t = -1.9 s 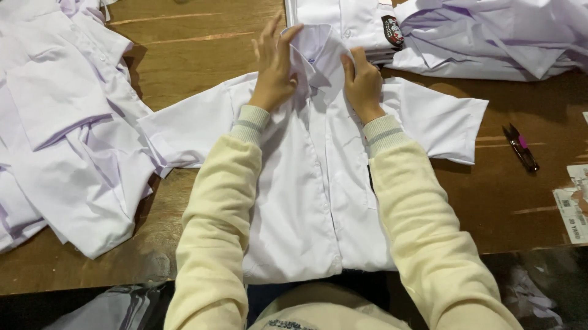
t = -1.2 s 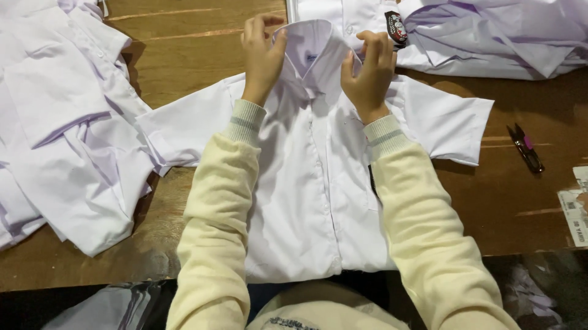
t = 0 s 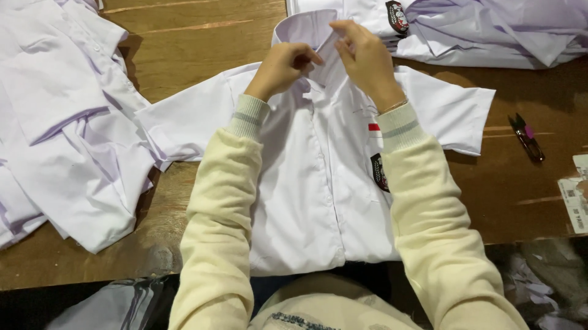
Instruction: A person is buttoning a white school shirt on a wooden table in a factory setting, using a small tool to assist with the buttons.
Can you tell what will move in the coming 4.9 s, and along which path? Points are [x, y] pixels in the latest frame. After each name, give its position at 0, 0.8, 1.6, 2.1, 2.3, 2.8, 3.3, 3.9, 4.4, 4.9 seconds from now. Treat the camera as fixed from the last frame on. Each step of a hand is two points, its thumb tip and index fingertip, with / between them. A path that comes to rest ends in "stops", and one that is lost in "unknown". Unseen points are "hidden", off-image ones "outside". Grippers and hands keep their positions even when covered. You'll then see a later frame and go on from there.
black and purple thread snips: [527, 138] [527, 138] [527, 138] [527, 138] [527, 138] [518, 134] [517, 136] [397, 101] [345, 76] [349, 77]
left hand: [306, 69]/[320, 65] [305, 63]/[317, 57] [304, 64]/[312, 60] [304, 65]/[312, 61] [304, 66]/[312, 62] [303, 66]/[311, 62] [303, 67]/[312, 68] [311, 69]/[320, 70] [314, 89]/[321, 90] [328, 96]/[317, 89]
right hand: [339, 44]/[332, 29] [325, 103]/[335, 87] [365, 224]/[358, 191] [388, 281]/[369, 254] [424, 261]/[409, 241] [506, 150]/[510, 137] [513, 146]/[521, 131] [398, 111]/[398, 94] [348, 81]/[344, 68] [342, 82]/[345, 66]

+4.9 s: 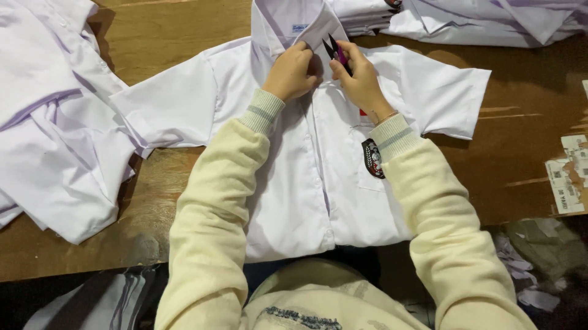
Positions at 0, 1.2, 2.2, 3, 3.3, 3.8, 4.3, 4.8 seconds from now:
black and purple thread snips: [339, 56] [341, 60] [349, 64] [338, 74] [334, 77] [331, 76] [337, 72] [339, 71]
left hand: [318, 77]/[307, 69] [306, 64]/[307, 65] [307, 50]/[289, 37] [317, 79]/[321, 37] [317, 79]/[320, 39] [315, 75]/[318, 38] [316, 78]/[315, 50] [323, 72]/[322, 74]
right hand: [332, 61]/[335, 44] [335, 65]/[335, 42] [341, 66]/[340, 54] [319, 83]/[335, 71] [320, 83]/[330, 79] [313, 84]/[323, 82] [328, 77]/[334, 84] [330, 81]/[332, 79]

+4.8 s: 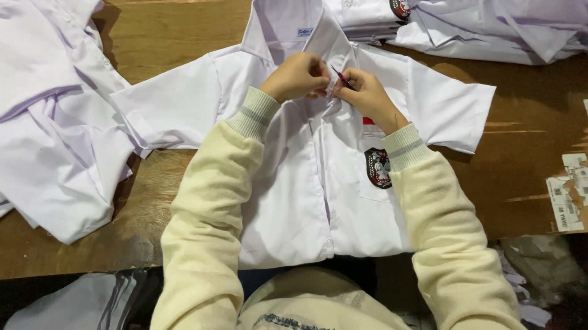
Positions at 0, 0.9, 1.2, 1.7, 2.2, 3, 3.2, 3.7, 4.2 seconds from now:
black and purple thread snips: [345, 82] [353, 70] [351, 72] [339, 89] [333, 90] [334, 90] [335, 89] [361, 73] [356, 85]
left hand: [328, 81]/[328, 84] [324, 87]/[318, 82] [322, 93]/[317, 88] [316, 100]/[315, 95] [317, 100]/[315, 94] [318, 101]/[316, 94] [318, 100]/[316, 94] [319, 90]/[319, 87] [300, 114]/[303, 113]
right hand: [335, 91]/[337, 89] [345, 72]/[343, 76] [344, 76]/[339, 66] [332, 95]/[334, 82] [329, 93]/[329, 82] [329, 91]/[330, 83] [330, 90]/[330, 83] [349, 84]/[349, 69] [347, 96]/[346, 82]

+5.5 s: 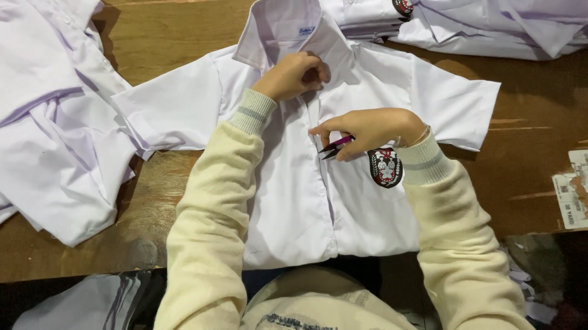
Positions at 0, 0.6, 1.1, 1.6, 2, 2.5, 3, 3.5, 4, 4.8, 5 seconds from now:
black and purple thread snips: [339, 146] [348, 124] [342, 84] [335, 86] [335, 87] [335, 87] [348, 78] [345, 79] [344, 80] [353, 80] [353, 80]
left hand: [317, 87]/[324, 82] [322, 81]/[319, 79] [316, 73]/[318, 74] [316, 73]/[319, 73] [316, 73]/[319, 74] [316, 73]/[319, 73] [316, 65]/[315, 69] [262, 236]/[254, 240] [180, 270]/[184, 273] [301, 67]/[299, 46] [296, 49]/[297, 44]
right hand: [344, 158]/[331, 152] [344, 137]/[331, 128] [329, 91]/[333, 80] [322, 91]/[327, 79] [322, 90]/[327, 81] [324, 89]/[327, 83] [338, 85]/[336, 77] [342, 84]/[338, 78] [338, 85]/[336, 78] [344, 78]/[340, 69] [344, 79]/[341, 70]

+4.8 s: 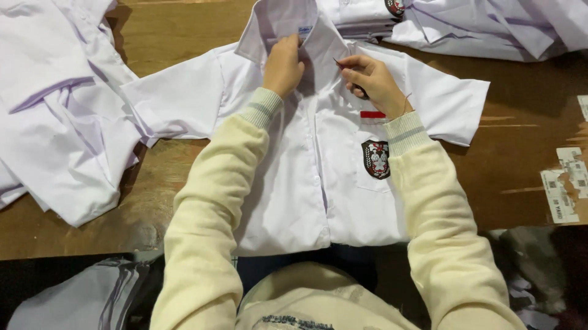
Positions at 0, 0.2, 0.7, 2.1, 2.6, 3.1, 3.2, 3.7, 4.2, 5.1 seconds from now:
black and purple thread snips: [350, 75] [350, 75] [344, 76] [345, 72] [346, 72] [320, 97] [316, 98] [316, 103] [321, 111] [320, 60]
left hand: [301, 64]/[300, 44] [297, 47]/[298, 42] [306, 65]/[307, 59] [266, 46]/[268, 54] [266, 63]/[262, 51] [274, 63]/[272, 66] [275, 57]/[273, 66] [296, 86]/[294, 45] [294, 88]/[296, 53] [305, 80]/[298, 53]
right hand: [341, 73]/[338, 65] [341, 74]/[339, 66] [331, 74]/[334, 70] [337, 69]/[338, 67] [333, 74]/[337, 68] [301, 99]/[316, 90] [299, 101]/[314, 91] [306, 106]/[306, 90] [311, 111]/[300, 104] [306, 66]/[320, 67]

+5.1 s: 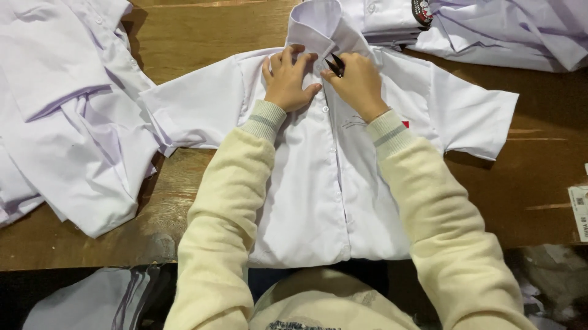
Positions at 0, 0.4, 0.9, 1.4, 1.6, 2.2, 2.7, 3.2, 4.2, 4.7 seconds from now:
left hand: [321, 87]/[314, 59] [319, 89]/[315, 60] [319, 89]/[315, 61] [318, 84]/[311, 65] [319, 84]/[311, 67] [328, 79]/[312, 79] [322, 73]/[312, 76] [312, 64]/[307, 67] [306, 60]/[304, 64] [307, 60]/[305, 64]
right hand: [322, 73]/[337, 74] [320, 71]/[332, 74] [327, 68]/[331, 73] [318, 76]/[329, 75] [320, 75]/[329, 74] [330, 69]/[333, 73] [327, 71]/[329, 69] [338, 73]/[333, 71] [330, 75]/[330, 60] [327, 74]/[326, 61]

